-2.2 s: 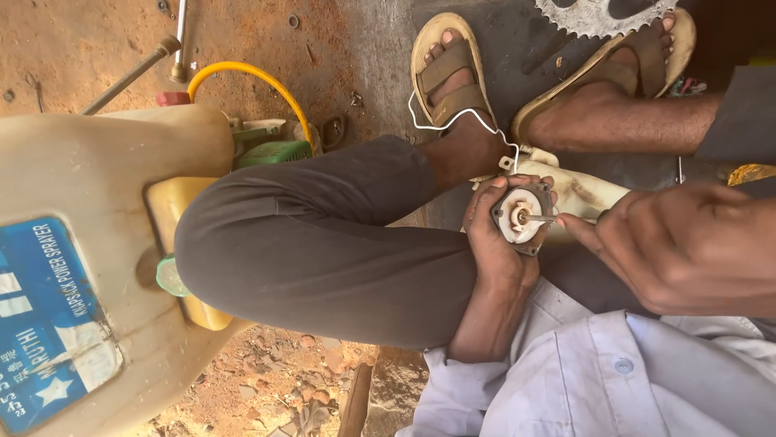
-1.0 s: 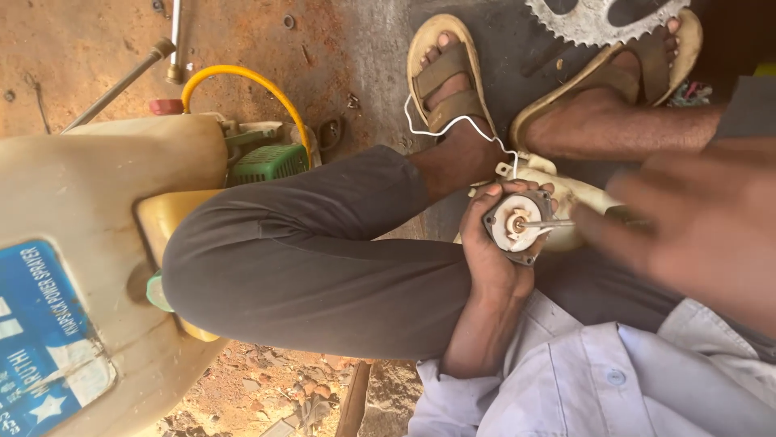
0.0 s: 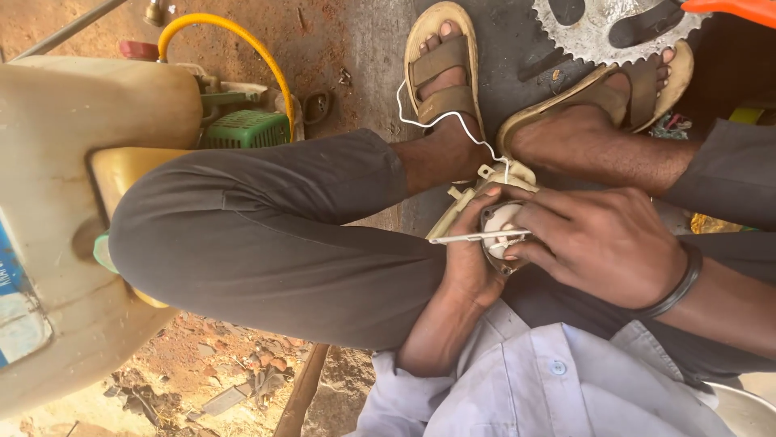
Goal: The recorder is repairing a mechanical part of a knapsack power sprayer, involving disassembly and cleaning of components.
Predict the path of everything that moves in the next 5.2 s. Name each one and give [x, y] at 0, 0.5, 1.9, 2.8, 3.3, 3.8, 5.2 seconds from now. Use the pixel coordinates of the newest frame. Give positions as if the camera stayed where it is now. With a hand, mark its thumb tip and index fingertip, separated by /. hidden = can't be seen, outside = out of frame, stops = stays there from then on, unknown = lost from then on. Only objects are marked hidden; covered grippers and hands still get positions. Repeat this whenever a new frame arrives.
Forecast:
metal recoil starter housing: [502, 237] [500, 225] [504, 223] [508, 223] [528, 233] [532, 236] [537, 230]
white plastic starter pulley: [502, 229] [502, 223] [501, 220] [506, 220] [526, 229] [528, 230] [536, 230]
green-handled screwdriver: [503, 234] [503, 217] [594, 249] [622, 260] [614, 254] [619, 220] [589, 227]
screw with brass washer: hidden hidden [504, 222] [509, 222] [528, 232] [528, 229] hidden
white pull cord: [452, 114] [452, 112] [463, 106] [469, 109] [449, 121] [444, 121] [448, 111]
left hand: [487, 192]/[519, 195] [482, 184]/[511, 186] [482, 184]/[503, 188] [485, 185]/[504, 191] [491, 186]/[537, 197] [523, 196]/[531, 182] [538, 188]/[548, 183]
right hand: [512, 257]/[513, 215] [503, 235]/[518, 208] [621, 279]/[596, 241] [619, 281]/[598, 242] [626, 273]/[636, 227] [756, 324]/[695, 262] [559, 244]/[560, 213]

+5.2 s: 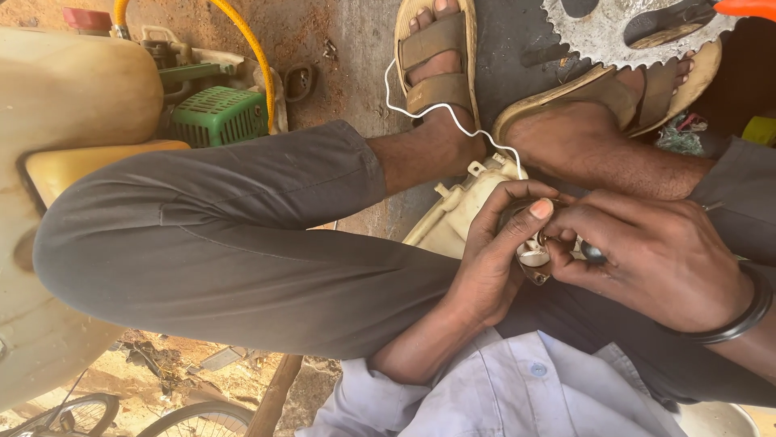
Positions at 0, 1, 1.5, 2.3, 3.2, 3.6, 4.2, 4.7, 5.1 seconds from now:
metal recoil starter housing: [533, 249] [548, 231] [540, 216] [547, 214] [488, 199] [498, 199] [525, 213] [539, 216] [544, 214]
white plastic starter pulley: [532, 249] [541, 226] [543, 215] [550, 213] [486, 198] [496, 198] [526, 214] [542, 215] [545, 214]
green-handled screwdriver: [592, 250] [770, 190] outside outside [645, 21] [656, 41] [627, 146] [598, 250] [595, 255]
screw with brass washer: hidden [684, 214] [704, 200] [726, 150] [613, 65] [604, 18] outside stops
white pull cord: [444, 106] [446, 106] [462, 128] [451, 126] [384, 141] [389, 137] [399, 137] [405, 134] [413, 129]
left hand: [539, 204]/[550, 195] [516, 205]/[529, 171] [561, 245]/[532, 168] [567, 250]/[541, 167] [503, 218]/[476, 158] [514, 227]/[482, 160] [539, 260]/[519, 170] [548, 263]/[527, 169] [550, 262]/[532, 168]
right hand: [556, 265]/[560, 231] [694, 208]/[699, 184] [719, 200]/[713, 184] [743, 155]/[748, 154] [632, 44]/[644, 26] [631, 53]/[632, 37] [539, 241]/[540, 201] [540, 229]/[563, 204] [539, 235]/[559, 192]

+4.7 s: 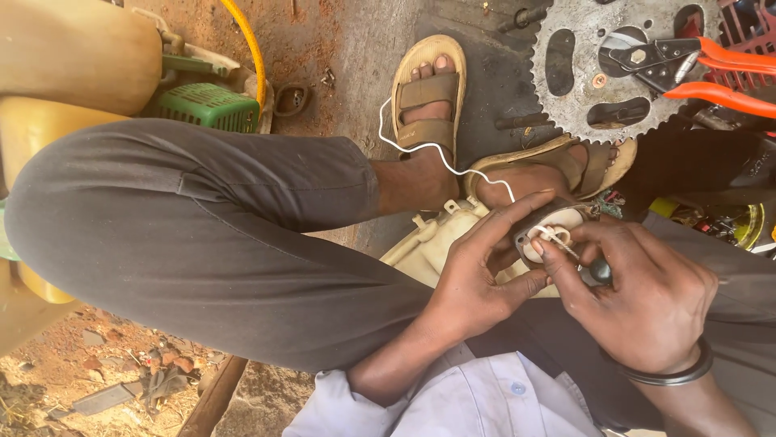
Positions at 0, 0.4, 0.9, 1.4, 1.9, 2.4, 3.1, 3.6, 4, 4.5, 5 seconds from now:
metal recoil starter housing: [549, 235] [553, 235] [551, 235] [570, 250] [566, 246] [562, 222] [563, 214] [563, 215] [555, 224] stops
white plastic starter pulley: [552, 235] [557, 234] [553, 234] [570, 251] [563, 247] [564, 223] [575, 214] [572, 213] [567, 219] [563, 222] [560, 223]
green-handled screwdriver: [600, 269] [605, 271] [608, 283] [669, 265] [649, 252] [634, 265] [622, 252] [625, 251] [621, 258] [616, 261] [612, 260]
white pull cord: [435, 146] [443, 142] [446, 136] [463, 135] [465, 131] [460, 137] [460, 136] [460, 135] [488, 147] stops
left hand: [552, 280]/[543, 193] [554, 279]/[546, 194] [543, 249]/[537, 194] [553, 263]/[555, 209] [559, 271]/[564, 220] [559, 264]/[553, 194] [550, 266]/[554, 181] [551, 264]/[551, 184] [555, 264]/[533, 184] [552, 262]/[551, 189] [545, 260]/[549, 190]
right hand: [548, 248]/[572, 227] [552, 251]/[578, 213] [570, 263]/[571, 222] [590, 260]/[610, 202] [574, 254]/[588, 205] [567, 238]/[599, 209] [569, 225]/[595, 187] [567, 223]/[592, 192] [566, 233]/[588, 197] [562, 236]/[583, 200] [559, 236]/[580, 203]

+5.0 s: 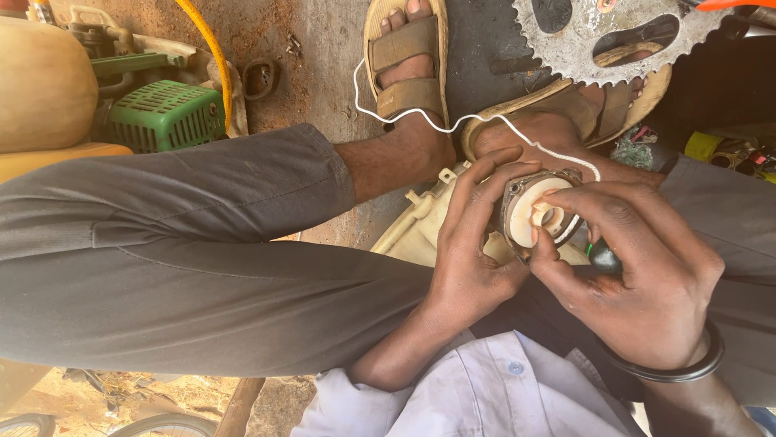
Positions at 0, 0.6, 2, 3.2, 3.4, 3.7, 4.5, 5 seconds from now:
metal recoil starter housing: [538, 212] [538, 214] [531, 210] [534, 220] [533, 223] [544, 247] [503, 232] [494, 225]
white plastic starter pulley: [543, 214] [543, 214] [530, 207] [535, 220] [535, 224] [547, 247] [541, 237] [531, 229]
green-handled screwdriver: [606, 255] [598, 254] [596, 246] [607, 246] [612, 258] [696, 163] [640, 177] [633, 172]
white pull cord: [452, 129] [454, 128] [439, 129] [443, 133] [442, 138] [451, 145] [468, 143] [461, 146]
left hand: [535, 247]/[531, 172] [547, 246]/[527, 170] [534, 244]/[518, 165] [539, 269]/[530, 173] [537, 272]/[528, 177] [529, 292]/[542, 198] [484, 262]/[523, 198] [482, 252]/[502, 192]
right hand: [544, 228]/[565, 190] [542, 230]/[553, 195] [531, 221]/[543, 181] [547, 252]/[545, 196] [564, 278]/[539, 203] [584, 275]/[546, 224] [575, 271]/[559, 253] [560, 266]/[560, 256]

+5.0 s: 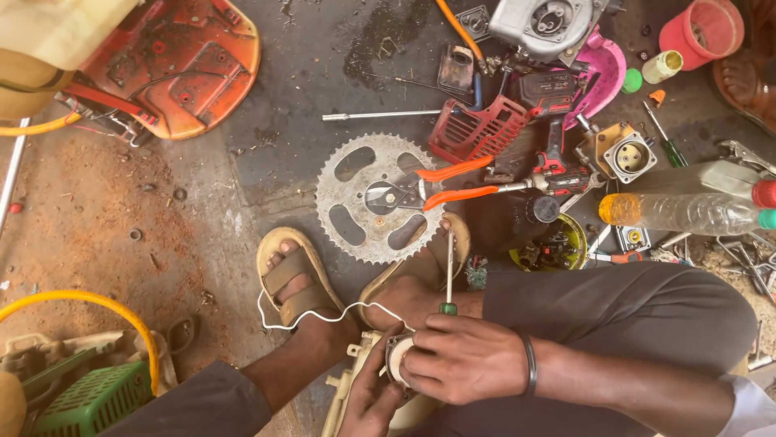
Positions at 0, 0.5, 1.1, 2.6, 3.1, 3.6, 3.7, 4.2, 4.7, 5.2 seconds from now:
metal recoil starter housing: [399, 361] [410, 360] [413, 355] stops
white plastic starter pulley: [404, 361] [413, 360] [417, 359] [416, 352] [415, 353] [419, 351] [420, 350] [415, 352] stops
green-handled screwdriver: [449, 297] [463, 288] [461, 283] [455, 283] stops
left hand: [397, 388]/[397, 331] [410, 375]/[404, 326] [402, 385]/[407, 321] [406, 384]/[405, 320] [415, 380]/[405, 321] [414, 381]/[406, 320] [414, 381]/[406, 320] [428, 384]/[404, 318] [425, 387]/[405, 319] [426, 392]/[407, 322]
right hand: [434, 381]/[429, 374] [452, 373]/[419, 363] [458, 365]/[412, 366] [454, 355]/[407, 340] [456, 355]/[405, 347] [461, 352]/[405, 343] [461, 354]/[404, 346] [458, 355]/[403, 354] [456, 353]/[404, 342] [461, 359]/[407, 351]

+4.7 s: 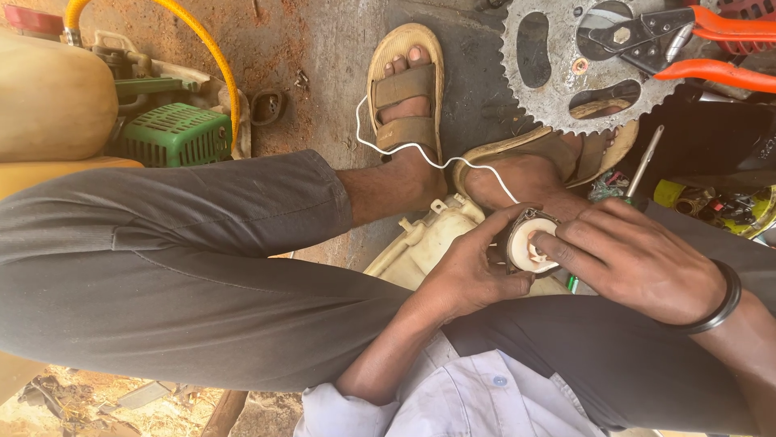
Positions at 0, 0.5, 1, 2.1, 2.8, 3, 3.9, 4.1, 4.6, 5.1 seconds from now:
metal recoil starter housing: [529, 243] [529, 249] [530, 253] [537, 247] [546, 261] [546, 257] [544, 254] [543, 255] [543, 254] [536, 252]
white plastic starter pulley: [533, 245] [535, 251] [538, 255] [542, 249] [551, 265] [549, 259] [553, 260] [554, 260] [715, 229] [678, 267]
green-handled screwdriver: [634, 185] [639, 187] [639, 188] [626, 176] [669, 201] [670, 200] [663, 205] [663, 201] [670, 245] [707, 238]
white pull cord: [440, 166] [441, 167] [440, 169] [439, 170] [444, 168] [443, 167] [441, 170] [439, 169] [489, 162] [484, 153]
left hand: [529, 285]/[532, 208] [529, 291]/[531, 213] [527, 295]/[536, 217] [511, 245]/[533, 209] [511, 272]/[545, 221] [522, 255]/[543, 220] [526, 251]/[544, 218] [525, 251]/[543, 219] [510, 250]/[527, 218] [515, 253]/[536, 215]
right hand: [586, 268]/[533, 232] [588, 277]/[530, 243] [589, 280]/[535, 247] [580, 263]/[544, 239] [603, 291]/[548, 263] [609, 285]/[551, 249] [608, 286]/[563, 248] [611, 287]/[561, 250] [682, 230]/[666, 206] [662, 253]/[654, 228]

